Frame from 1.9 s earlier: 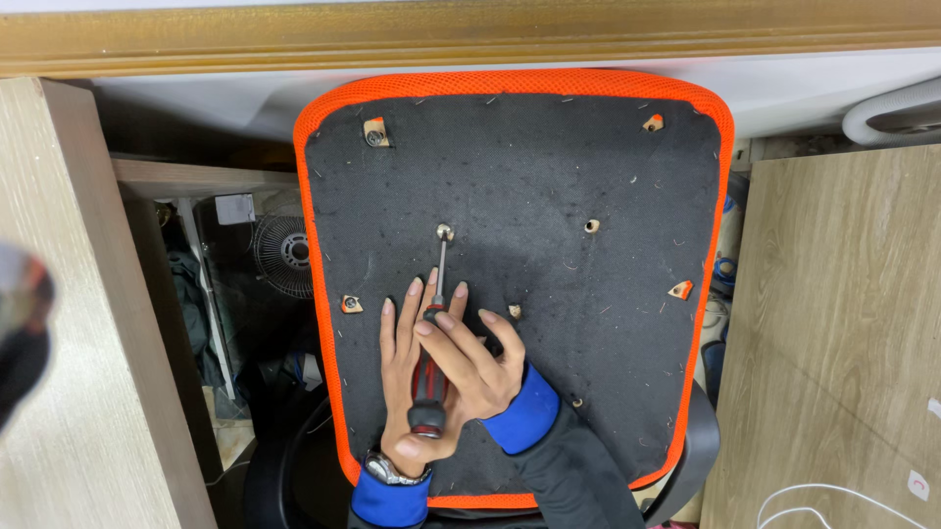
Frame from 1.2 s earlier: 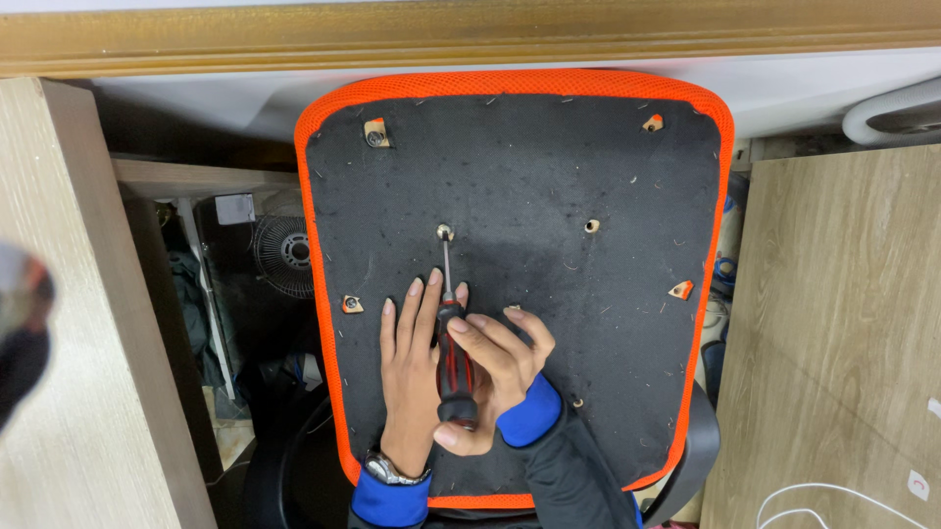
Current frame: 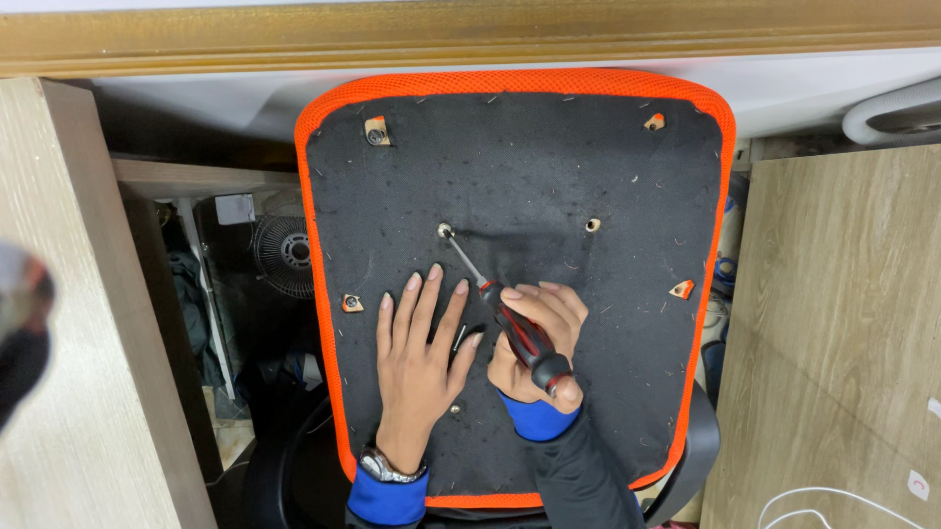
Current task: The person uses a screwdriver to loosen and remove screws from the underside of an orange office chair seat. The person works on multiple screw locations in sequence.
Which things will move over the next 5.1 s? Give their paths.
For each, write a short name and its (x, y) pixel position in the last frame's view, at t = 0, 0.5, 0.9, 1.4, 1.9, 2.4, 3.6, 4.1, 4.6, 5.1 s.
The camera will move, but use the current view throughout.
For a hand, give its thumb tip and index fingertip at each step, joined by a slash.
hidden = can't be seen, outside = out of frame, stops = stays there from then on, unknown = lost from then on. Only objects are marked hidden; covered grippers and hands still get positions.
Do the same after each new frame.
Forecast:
red and black screwdriver: (507, 316) (510, 316) (505, 314) (518, 307) stops
right hand: (509, 323)/(572, 374) (514, 313)/(575, 375) (503, 315)/(575, 372) (512, 328)/(598, 363) (520, 321)/(601, 358) (512, 318)/(586, 363) (509, 317)/(583, 351) (508, 324)/(590, 356) (525, 316)/(614, 348) (515, 314)/(592, 351)

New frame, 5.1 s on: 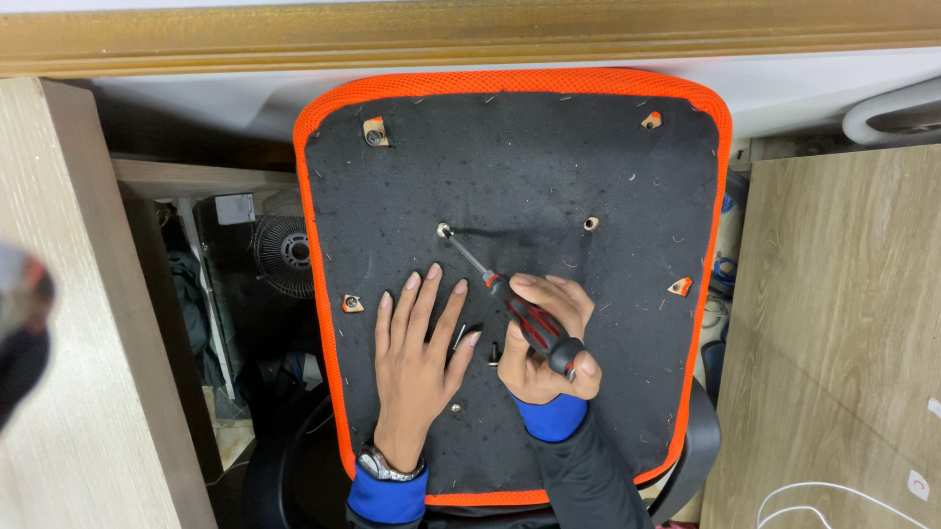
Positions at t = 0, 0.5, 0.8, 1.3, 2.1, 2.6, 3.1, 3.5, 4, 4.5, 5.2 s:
red and black screwdriver: (515, 303) (519, 303) (508, 309) (514, 307) (523, 299) (531, 295) (476, 276) (484, 259) (540, 293) (519, 263) (456, 268)
thin silver screw: (459, 336) (459, 336) (459, 336) (459, 336) (459, 336) (459, 336) (459, 336) (459, 336) (459, 336) (462, 326) (486, 338)
right hand: (515, 314)/(591, 351) (514, 314)/(600, 342) (509, 314)/(566, 347) (510, 319)/(587, 360) (519, 308)/(604, 339) (532, 303)/(632, 325) (501, 289)/(546, 295) (512, 290)/(547, 273) (598, 292)/(617, 254) (561, 269)/(591, 243) (487, 284)/(488, 264)

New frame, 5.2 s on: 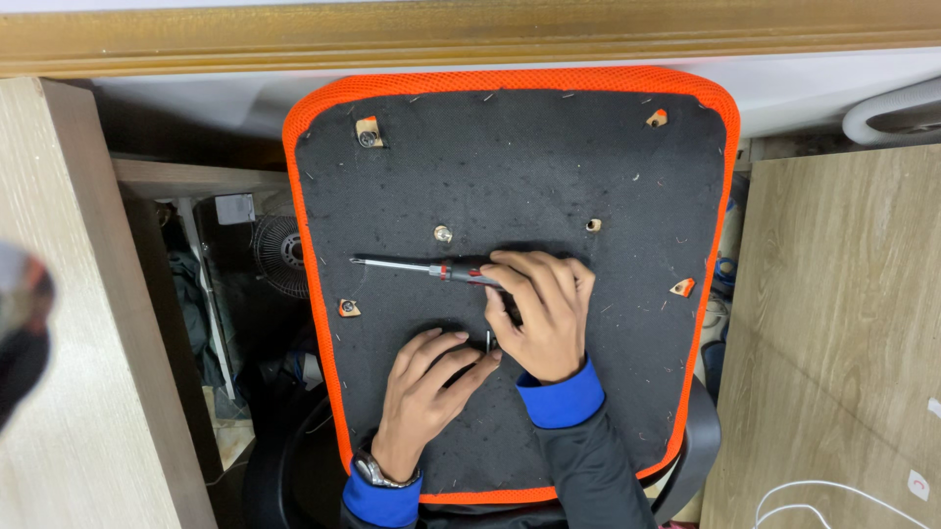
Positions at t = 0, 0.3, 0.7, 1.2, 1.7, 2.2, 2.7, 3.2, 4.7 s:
red and black screwdriver: (459, 272) (465, 276) (458, 316) (458, 316) (458, 316) (458, 316) (458, 316) (463, 319) (477, 385)
black bolt with washer: hidden hidden hidden hidden (463, 348) (527, 296) (591, 244) (595, 239) (592, 226)
left hand: (486, 371)/(494, 360) (475, 366)/(486, 350) (474, 355)/(476, 343) (475, 363)/(465, 355) (460, 346)/(454, 339) (465, 342)/(465, 330) (477, 343)/(483, 315) (478, 343)/(482, 315) (473, 371)/(461, 363)
right hand: (489, 287)/(490, 267) (485, 296)/(502, 261) (645, 295)/(650, 309) (470, 357)/(471, 322) (456, 365)/(457, 332) (503, 306)/(511, 295) (581, 249)/(597, 244) (591, 243)/(597, 233) (481, 426)/(487, 352)

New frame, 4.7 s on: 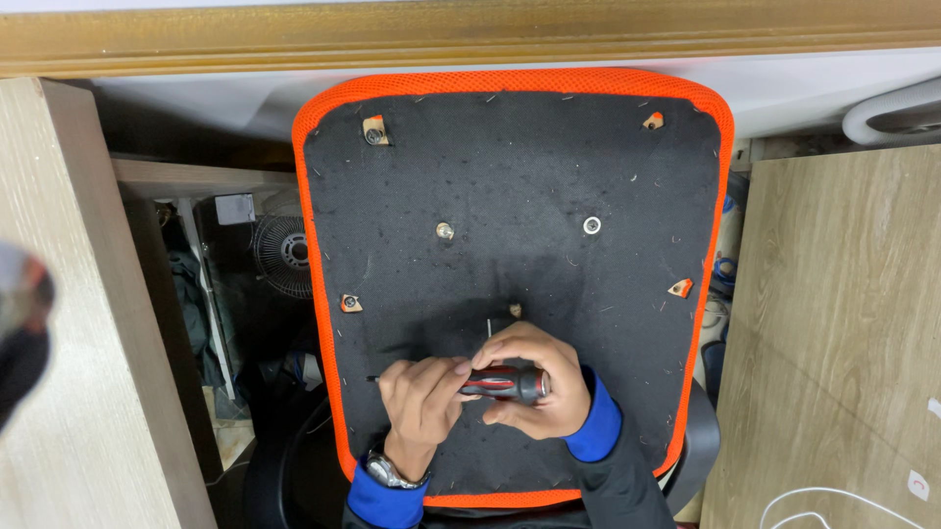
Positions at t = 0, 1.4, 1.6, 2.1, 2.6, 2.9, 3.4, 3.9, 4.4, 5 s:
red and black screwdriver: (478, 382) (704, 336) (700, 325) (692, 315) (681, 310) (663, 315) (679, 294) (644, 313) (672, 309) (670, 308)
left hand: (473, 370)/(461, 362) (520, 376)/(493, 307) stops
right hand: (482, 424)/(487, 351) (722, 344)/(838, 436) (719, 327)/(828, 414) (696, 321)/(811, 403) (688, 310)/(800, 390) (649, 319)/(742, 395) (679, 302)/(793, 357) (631, 318)/(714, 381) (669, 315)/(784, 378) (670, 307)/(781, 372)

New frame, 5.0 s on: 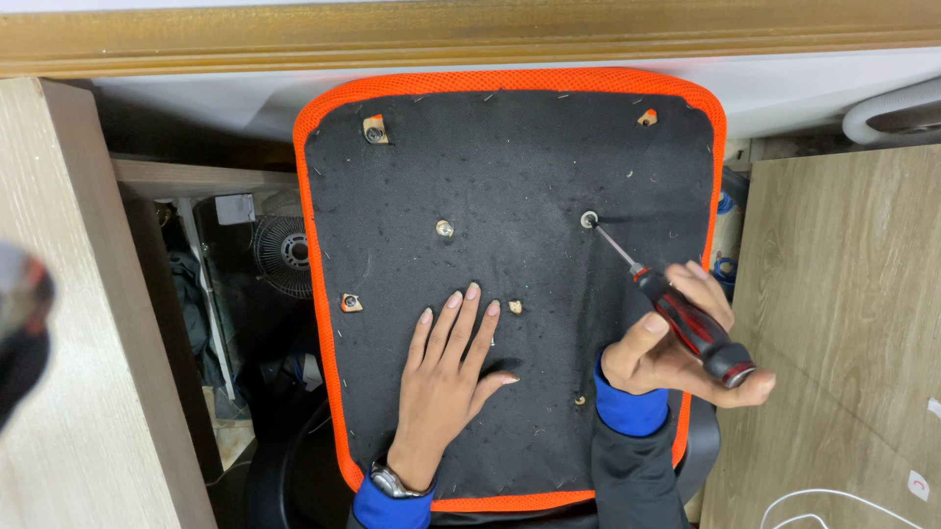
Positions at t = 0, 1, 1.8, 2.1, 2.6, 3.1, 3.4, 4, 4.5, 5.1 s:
red and black screwdriver: (670, 304) (674, 309) (678, 302) (678, 300) (674, 301) (659, 309) (676, 300) (682, 300) (688, 294) (653, 276)
right hand: (670, 305)/(780, 369) (674, 316)/(775, 389) (689, 317)/(787, 370) (688, 315)/(791, 367) (691, 316)/(788, 362) (661, 315)/(759, 376) (691, 320)/(793, 367) (698, 320)/(812, 370) (705, 317)/(817, 360) (645, 301)/(741, 321)

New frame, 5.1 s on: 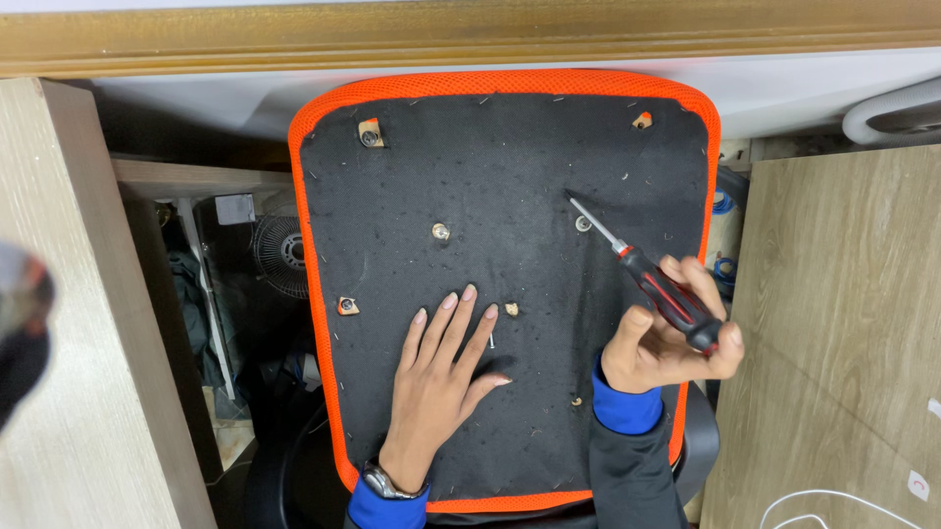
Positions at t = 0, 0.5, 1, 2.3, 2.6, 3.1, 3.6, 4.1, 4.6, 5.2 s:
red and black screwdriver: (650, 278) (716, 292) (680, 306) (670, 304) (659, 307) (675, 301) stops
right hand: (642, 303)/(738, 322) (765, 313)/(857, 338) (664, 310)/(806, 352) (670, 313)/(776, 373) (657, 313)/(757, 367) (676, 309)/(790, 364) (673, 309)/(784, 361) (671, 312)/(779, 367) (688, 310)/(796, 362) (672, 304)/(784, 361)

